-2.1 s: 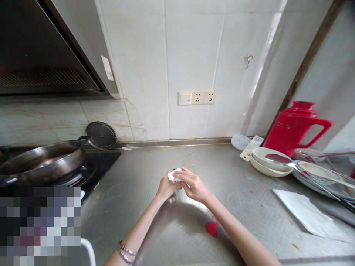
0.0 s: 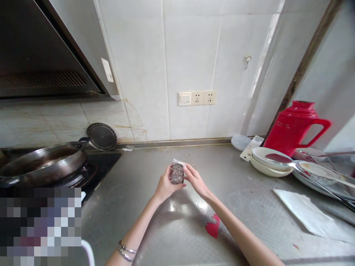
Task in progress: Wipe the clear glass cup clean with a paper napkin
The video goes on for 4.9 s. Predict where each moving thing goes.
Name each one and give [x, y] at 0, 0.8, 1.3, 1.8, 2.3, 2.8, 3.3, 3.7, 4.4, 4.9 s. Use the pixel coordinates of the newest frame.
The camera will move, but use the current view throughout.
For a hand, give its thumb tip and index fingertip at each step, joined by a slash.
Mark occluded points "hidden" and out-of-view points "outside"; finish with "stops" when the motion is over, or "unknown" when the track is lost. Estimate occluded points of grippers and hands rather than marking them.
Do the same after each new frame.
small folded white paper napkin: [179, 163] [182, 165] [181, 166] [179, 169] [180, 166] [179, 168] [178, 169] [178, 168] [174, 172] [174, 164]
right hand: [183, 169]/[177, 164] [189, 169]/[181, 167] [189, 171]/[180, 166] [186, 177]/[177, 170] [187, 172]/[180, 166] [185, 174]/[177, 168] [185, 174]/[177, 169] [185, 175]/[176, 170] [182, 179]/[174, 172] [176, 188]/[175, 164]

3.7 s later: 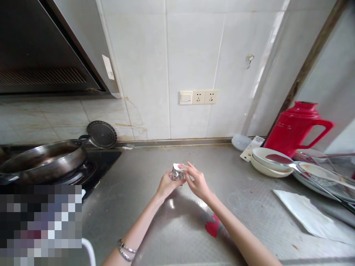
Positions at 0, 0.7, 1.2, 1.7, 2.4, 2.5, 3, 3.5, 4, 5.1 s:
left hand: [185, 179]/[181, 172] [182, 179]/[178, 170] [183, 177]/[179, 175] [183, 186]/[179, 165] [183, 186]/[177, 166] [183, 185]/[176, 166] [183, 184]/[177, 166] [184, 187]/[179, 166] [185, 189]/[183, 170] [188, 183]/[184, 171]
right hand: [185, 174]/[177, 170] [183, 178]/[174, 171] [177, 188]/[176, 164] [178, 181]/[179, 161] [185, 166]/[179, 163] [186, 167]/[180, 163] [186, 170]/[179, 165] [186, 171]/[178, 166] [185, 175]/[176, 171] [187, 171]/[178, 167]

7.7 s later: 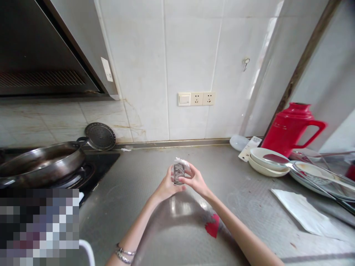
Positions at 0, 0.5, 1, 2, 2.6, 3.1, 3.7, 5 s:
small folded white paper napkin: [181, 162] [180, 165] [177, 168] [175, 171] [176, 172] [174, 177] [181, 171] [171, 179]
left hand: [186, 187]/[179, 165] [187, 187]/[178, 168] [188, 189]/[179, 170] [187, 186]/[179, 170] [187, 187]/[182, 172] [187, 187]/[183, 175] [188, 182]/[181, 170] [184, 185]/[182, 182]
right hand: [179, 179]/[181, 162] [183, 171]/[178, 165] [185, 173]/[176, 169] [184, 176]/[176, 173] [184, 178]/[176, 176] [183, 182]/[174, 179] [187, 174]/[180, 170] [179, 185]/[171, 179]

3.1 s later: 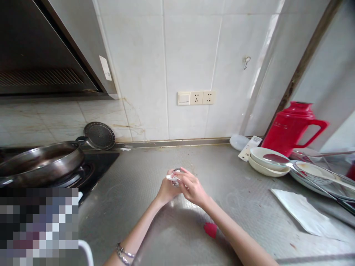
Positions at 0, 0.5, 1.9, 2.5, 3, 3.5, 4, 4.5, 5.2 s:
clear glass cup: [176, 179] [176, 176] [175, 176] [176, 176] [174, 174] [180, 172] [177, 175] [176, 175] [179, 180]
small folded white paper napkin: [172, 177] [179, 171] [170, 179] [172, 176] [176, 164] [181, 161] [178, 164] [182, 163] [180, 167]
left hand: [186, 187]/[182, 175] [187, 182]/[180, 170] [183, 185]/[181, 182] [186, 184]/[183, 180] [183, 177]/[181, 176] [182, 187]/[177, 168] [185, 188]/[175, 163] [183, 185]/[175, 167] [186, 191]/[180, 170]
right hand: [181, 182]/[172, 179] [186, 174]/[178, 170] [178, 185]/[169, 179] [181, 180]/[172, 177] [176, 187]/[176, 165] [178, 177]/[180, 164] [181, 170]/[176, 165] [185, 169]/[179, 168] [185, 171]/[178, 169]

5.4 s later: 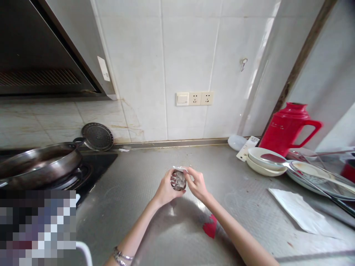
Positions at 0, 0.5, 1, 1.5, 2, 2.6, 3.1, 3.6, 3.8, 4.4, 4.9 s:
small folded white paper napkin: [180, 168] [179, 172] [174, 175] [176, 172] [175, 173] [172, 176] [178, 169] [176, 169] [176, 166] [178, 165] [179, 170]
left hand: [185, 192]/[179, 171] [185, 193]/[181, 174] [185, 188]/[183, 174] [185, 185]/[182, 173] [184, 182]/[181, 175] [183, 185]/[180, 176] [182, 178]/[179, 173] [180, 176]/[179, 175] [180, 176]/[178, 177] [184, 192]/[176, 166] [182, 187]/[174, 168]
right hand: [185, 172]/[177, 171] [185, 172]/[179, 174] [183, 179]/[173, 175] [184, 178]/[175, 174] [183, 181]/[174, 175] [181, 181]/[171, 176] [184, 175]/[176, 169] [178, 179]/[174, 168] [173, 189]/[174, 165] [174, 181]/[175, 166] [179, 176]/[175, 167]

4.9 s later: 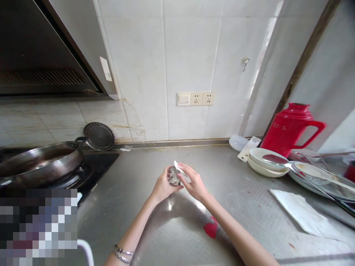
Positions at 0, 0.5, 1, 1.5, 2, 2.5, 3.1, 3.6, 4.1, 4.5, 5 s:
small folded white paper napkin: [180, 170] [180, 169] [181, 169] [178, 173] [180, 172] [179, 171] [172, 180] [176, 175] [182, 165] [173, 169] [165, 190]
left hand: [183, 186]/[175, 168] [186, 191]/[179, 171] [187, 191]/[179, 171] [188, 192]/[183, 175] [189, 188]/[183, 173] [186, 182]/[182, 174] [186, 185]/[185, 181] [187, 184]/[183, 176] [169, 169]/[181, 175] [169, 169]/[183, 179] [166, 169]/[177, 182]
right hand: [180, 176]/[176, 167] [185, 172]/[179, 175] [187, 171]/[184, 178] [184, 174]/[179, 178] [186, 174]/[180, 176] [186, 175]/[178, 173] [180, 181]/[172, 179] [183, 177]/[177, 177] [185, 171]/[179, 175] [179, 179]/[171, 170] [173, 198]/[164, 194]

